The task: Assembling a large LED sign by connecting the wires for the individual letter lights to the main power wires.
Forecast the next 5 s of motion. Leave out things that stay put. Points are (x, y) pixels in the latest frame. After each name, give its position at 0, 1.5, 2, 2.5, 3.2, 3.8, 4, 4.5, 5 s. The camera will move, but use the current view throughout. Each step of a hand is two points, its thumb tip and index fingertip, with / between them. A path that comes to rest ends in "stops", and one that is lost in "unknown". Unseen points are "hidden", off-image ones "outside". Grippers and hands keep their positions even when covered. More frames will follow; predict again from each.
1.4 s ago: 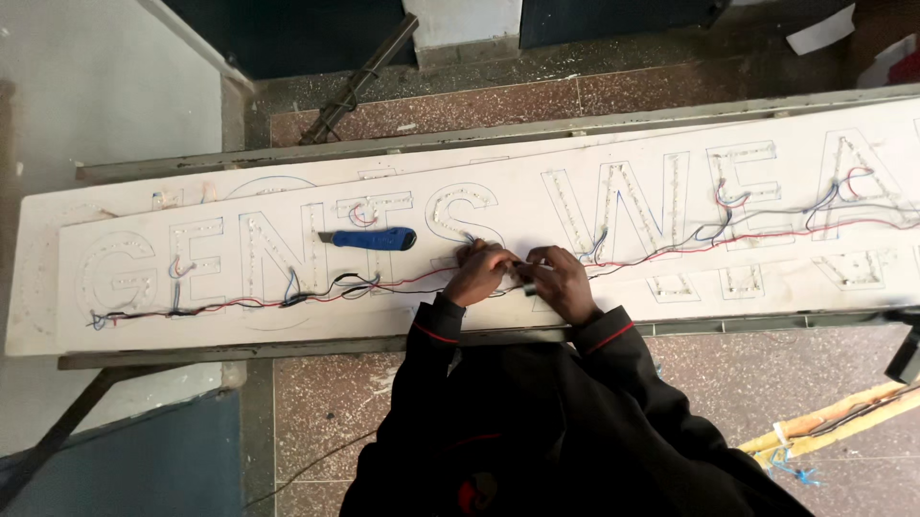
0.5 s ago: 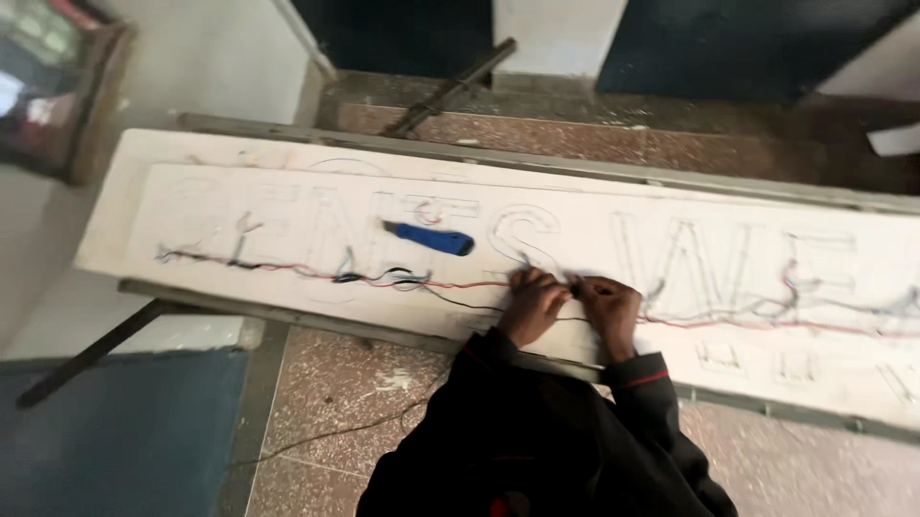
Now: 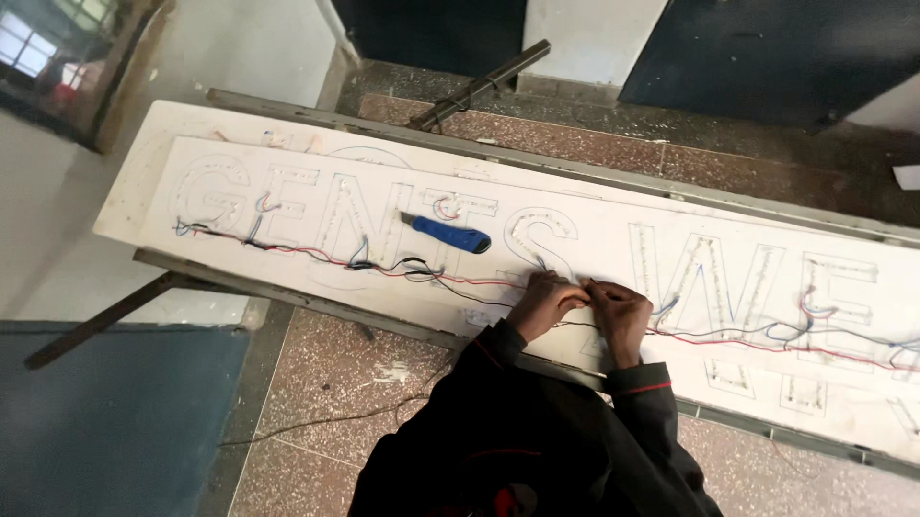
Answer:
right hand: (587, 283)/(592, 285) (592, 297)/(592, 299) (589, 290)/(593, 292) (600, 299)/(604, 273) (592, 301)/(592, 309) (586, 293)/(591, 298) (599, 293)/(612, 280) (592, 312)/(593, 295) (595, 298)/(595, 303)

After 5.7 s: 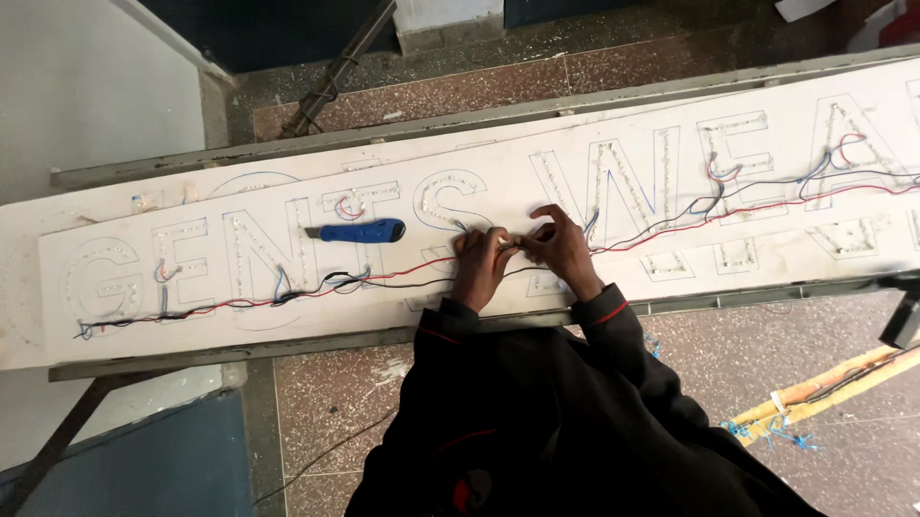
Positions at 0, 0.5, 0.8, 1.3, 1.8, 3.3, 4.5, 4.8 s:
left hand: (517, 250)/(508, 239) (516, 250)/(518, 250) (517, 247)/(513, 253) (513, 249)/(513, 251) (515, 252)/(516, 247) (582, 319)/(578, 313) (582, 316)/(582, 314) (581, 311)/(583, 314)
right hand: (517, 243)/(527, 223) (536, 251)/(520, 244) (523, 256)/(522, 249) (520, 250)/(522, 247) (521, 253)/(522, 250) (616, 262)/(615, 258) (641, 281)/(640, 276) (640, 280)/(639, 275)

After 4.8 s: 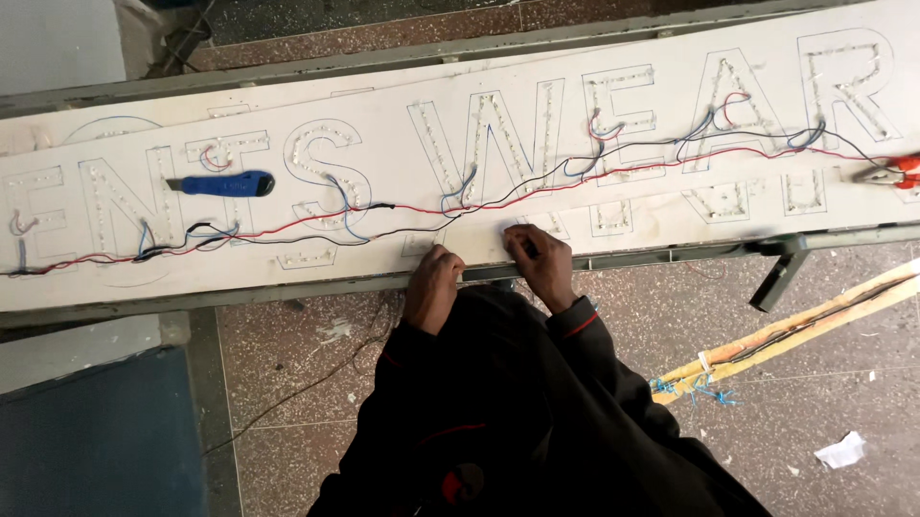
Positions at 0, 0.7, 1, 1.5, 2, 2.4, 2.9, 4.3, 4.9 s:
black electrical tape strip: hidden hidden hidden hidden hidden hidden hidden (536, 295) (429, 275)
left hand: (459, 271)/(460, 274) (453, 275)/(454, 272) (454, 281)/(456, 278) (461, 281)/(460, 278) (459, 284)/(459, 280) (456, 283)/(458, 279) (454, 278)/(450, 275) (516, 311)/(510, 324) (424, 267)/(419, 260)
right hand: (509, 240)/(507, 235) (507, 240)/(507, 234) (507, 241)/(505, 236) (506, 238)/(505, 232) (508, 238)/(506, 232) (509, 237)/(506, 231) (507, 239)/(505, 233) (522, 240)/(497, 240) (430, 277)/(430, 291)

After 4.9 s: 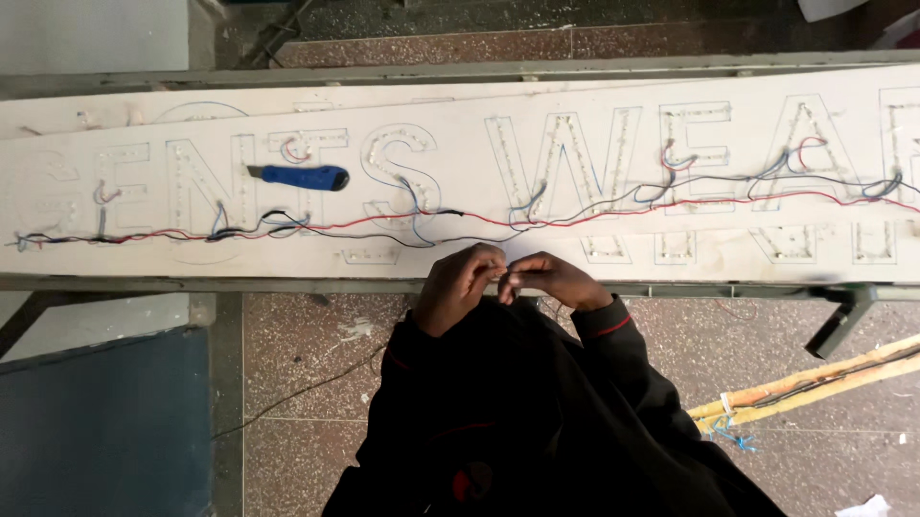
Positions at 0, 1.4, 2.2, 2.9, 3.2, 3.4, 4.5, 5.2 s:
black power wire: (466, 238) (435, 210) stops
black electrical tape strip: (506, 280) (445, 215) (437, 221) (435, 230) (436, 232) (435, 233) (443, 198) (438, 202)
left hand: (504, 271)/(501, 264) (428, 213)/(427, 211) (424, 211)/(437, 196) (423, 214)/(428, 214) (426, 212)/(428, 212) (428, 210)/(430, 210) (435, 216)/(439, 208) (430, 216)/(439, 208)
right hand: (505, 282)/(503, 295) (445, 211)/(445, 213) (435, 218)/(429, 211) (427, 227)/(428, 241) (444, 216)/(455, 241) (443, 213)/(444, 208) (441, 195)/(439, 187) (439, 207)/(435, 203)

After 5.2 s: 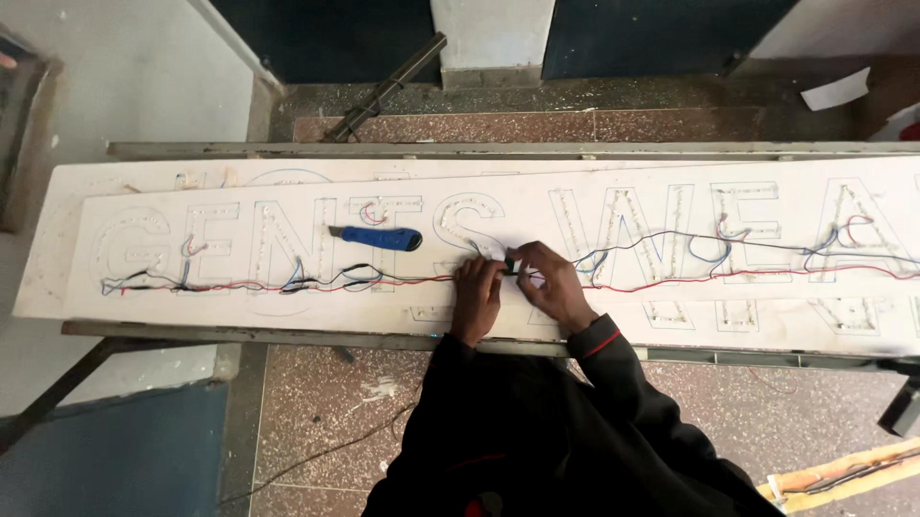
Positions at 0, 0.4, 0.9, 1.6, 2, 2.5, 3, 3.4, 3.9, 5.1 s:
left hand: (499, 276)/(507, 270) (498, 270)/(502, 275) (494, 270)/(500, 278) (513, 279)/(515, 273) (502, 278)/(502, 280) (503, 277)/(499, 293) (513, 286)/(509, 283) (506, 290)/(508, 286) (506, 285)/(505, 282) (502, 273)/(500, 284)
right hand: (516, 269)/(512, 265) (515, 273)/(513, 270) (516, 265)/(516, 268) (516, 254)/(519, 244) (516, 290)/(517, 280) (515, 290)/(516, 284) (515, 276)/(512, 272) (513, 278)/(512, 274) (505, 266)/(503, 262) (519, 290)/(518, 283)

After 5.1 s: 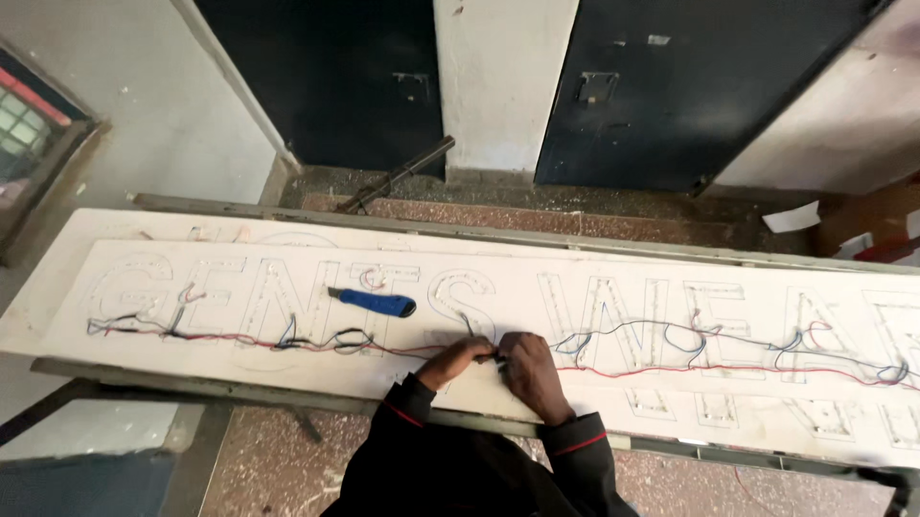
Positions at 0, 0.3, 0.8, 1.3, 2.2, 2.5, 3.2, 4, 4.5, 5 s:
left hand: (491, 349)/(488, 359) (489, 348)/(498, 346) (488, 357)/(503, 359) (500, 361)/(503, 353) (492, 351)/(501, 354) (496, 350)/(504, 355) (504, 351)/(507, 352) (490, 343)/(488, 365) (503, 360)/(502, 365) (494, 347)/(493, 371)
right hand: (507, 365)/(506, 358) (497, 351)/(499, 352) (498, 338)/(500, 340) (507, 335)/(509, 330) (505, 345)/(508, 349) (503, 341)/(507, 349) (504, 340)/(506, 340) (496, 356)/(499, 353) (498, 353)/(499, 344) (506, 358)/(503, 350)

